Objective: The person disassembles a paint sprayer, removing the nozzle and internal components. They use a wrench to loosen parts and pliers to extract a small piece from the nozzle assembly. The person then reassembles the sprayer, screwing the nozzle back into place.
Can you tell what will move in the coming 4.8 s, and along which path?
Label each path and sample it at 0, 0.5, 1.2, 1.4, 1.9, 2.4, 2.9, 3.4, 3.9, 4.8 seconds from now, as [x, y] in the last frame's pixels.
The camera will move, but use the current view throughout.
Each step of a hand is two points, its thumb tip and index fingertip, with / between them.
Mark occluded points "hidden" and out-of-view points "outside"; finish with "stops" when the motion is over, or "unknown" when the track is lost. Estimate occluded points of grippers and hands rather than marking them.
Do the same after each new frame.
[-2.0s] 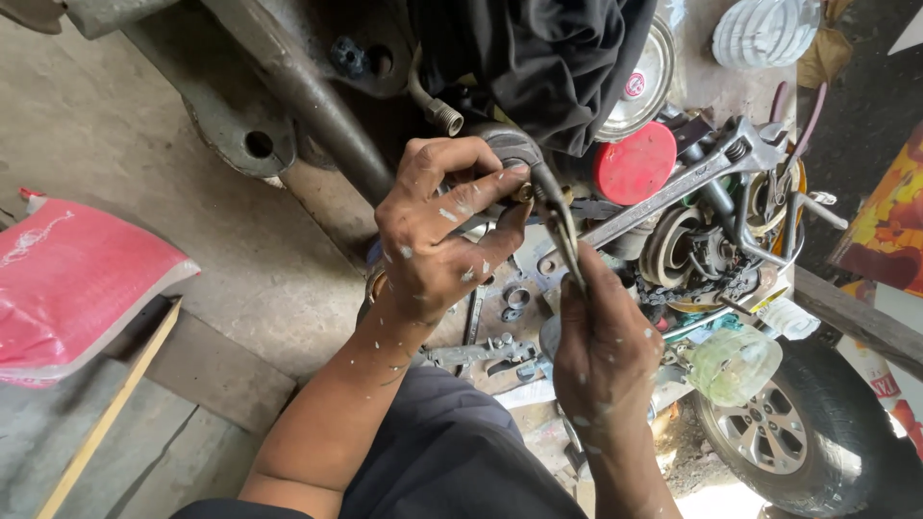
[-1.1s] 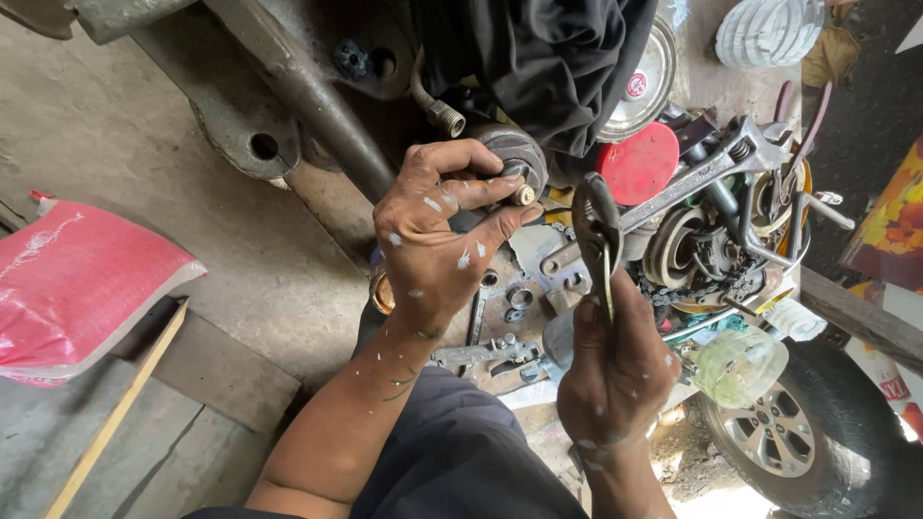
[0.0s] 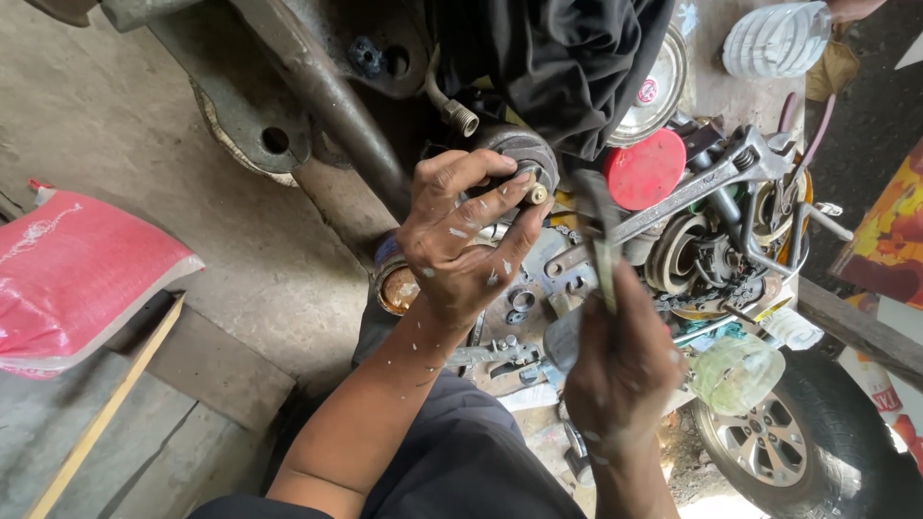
metal pliers: [600, 238] [596, 245] [578, 232] [589, 231] [634, 263] [599, 249] [586, 252] [608, 263] [610, 254] [580, 257]
small brass-tipped nozzle: [537, 193] [531, 191] [531, 195] [536, 193] [542, 209] [546, 211] [550, 216] [549, 213] [555, 215] [551, 221]
left hand: [542, 203]/[534, 181] [537, 202]/[526, 178] [538, 204]/[529, 182] [543, 203]/[532, 181] [549, 220]/[544, 194] [553, 214]/[547, 194] [557, 226]/[557, 197] [547, 221]/[557, 188] [554, 226]/[565, 196] [563, 230]/[558, 200]
right hand: [599, 298]/[607, 256] [591, 300]/[602, 261] [584, 294]/[591, 252] [595, 295]/[601, 249] [622, 311]/[630, 271] [606, 311]/[615, 269] [595, 309]/[597, 264] [613, 319]/[623, 272] [612, 310]/[617, 268] [590, 317]/[596, 277]

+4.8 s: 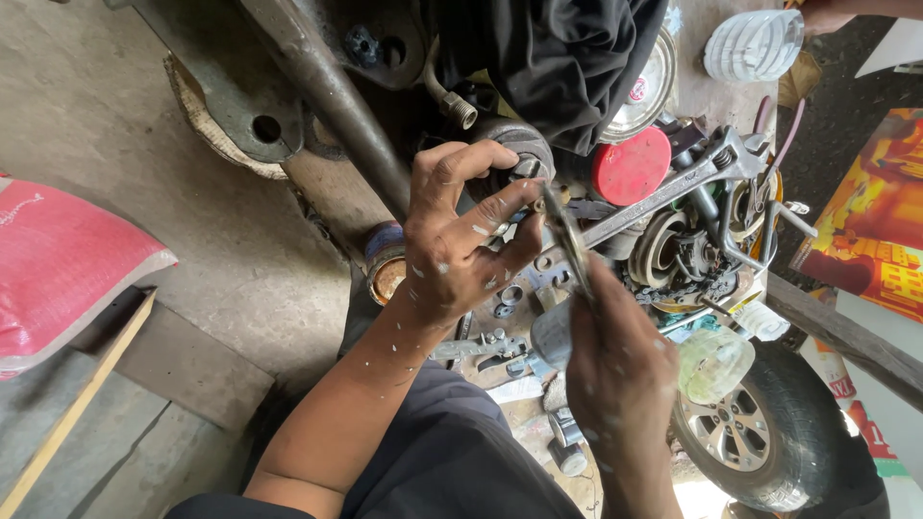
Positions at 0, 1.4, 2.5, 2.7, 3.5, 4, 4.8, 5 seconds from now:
metal pliers: [567, 241] [577, 241] [571, 248] [562, 246] [646, 286] [609, 335] [641, 374] [641, 374]
small brass-tipped nozzle: [538, 205] [538, 200] [537, 209] [532, 212] [545, 197] [603, 258] [614, 290] [607, 314]
left hand: [551, 213]/[544, 183] [546, 206]/[532, 193] [547, 216]/[531, 198] [547, 218]/[530, 197] [550, 205]/[541, 188] [594, 250]/[603, 238] [622, 270]/[616, 285] [616, 312]/[607, 298]
right hand: [580, 299]/[584, 260] [581, 297]/[584, 255] [584, 302]/[582, 260] [579, 301]/[574, 258] [628, 331]/[631, 291] [601, 350]/[606, 342] [528, 311]/[527, 313] [522, 283]/[518, 280]

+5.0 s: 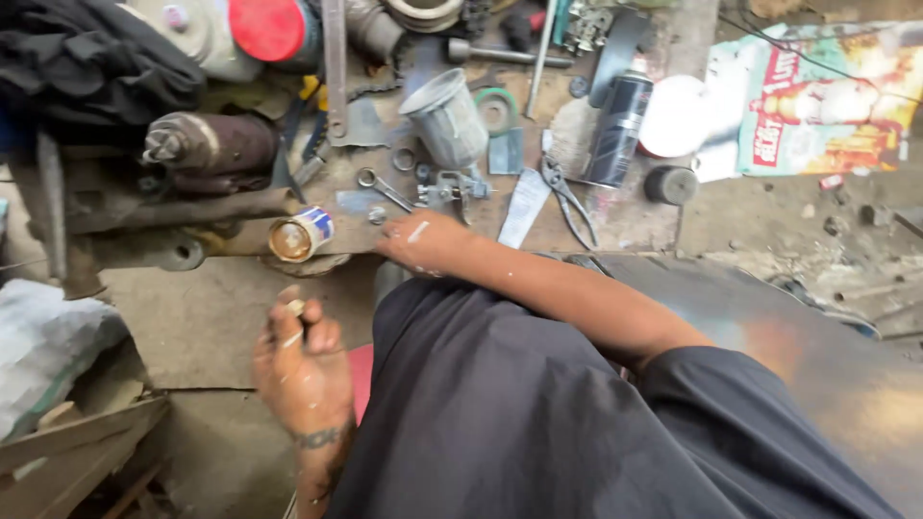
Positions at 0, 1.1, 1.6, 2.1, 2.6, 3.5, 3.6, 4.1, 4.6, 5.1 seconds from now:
small brass-tipped nozzle: [296, 307] [357, 230] hidden hidden hidden hidden hidden [456, 259] [460, 252] [481, 239]
dark gray sandpaper piece: [361, 124] [361, 124] [401, 142] [549, 183] [546, 159] [531, 172] [529, 183] [512, 186] [525, 188] [636, 161]
left hand: [279, 313]/[290, 296] [360, 226]/[357, 213] [353, 241]/[348, 224] [566, 196]/[540, 186] [562, 214]/[549, 200] [538, 225]/[526, 228] [536, 232]/[519, 236] [505, 235]/[499, 237] [520, 224]/[511, 234] [526, 226]/[534, 210]
right hand: [395, 250]/[397, 249] [401, 184]/[388, 161] [401, 157]/[395, 134] [597, 185]/[593, 187] [566, 213]/[576, 194] [539, 238]/[591, 183] [525, 263]/[567, 192] [512, 268]/[538, 208] [514, 271]/[546, 202] [648, 209]/[661, 190]

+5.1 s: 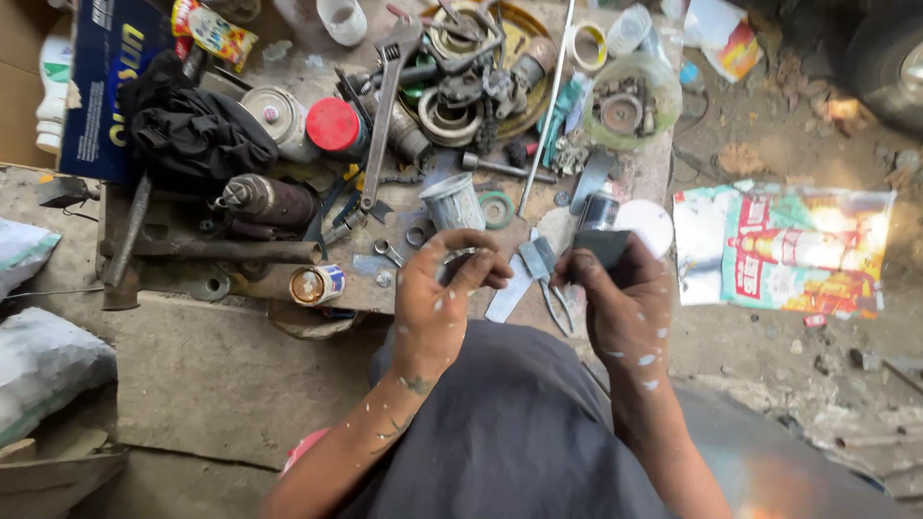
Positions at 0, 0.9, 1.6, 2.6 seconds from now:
small brass-tipped nozzle: [459, 261] [605, 268] [599, 288] [535, 290]
dark gray sandpaper piece: [601, 248] [645, 268] [651, 274] [607, 284]
left hand: [490, 254]/[496, 244] [621, 290]/[616, 249] [603, 298]/[601, 280] [530, 296]/[529, 288]
right hand: [581, 255]/[590, 244] [615, 289]/[605, 278] [621, 294]/[617, 285] [572, 290]/[576, 291]

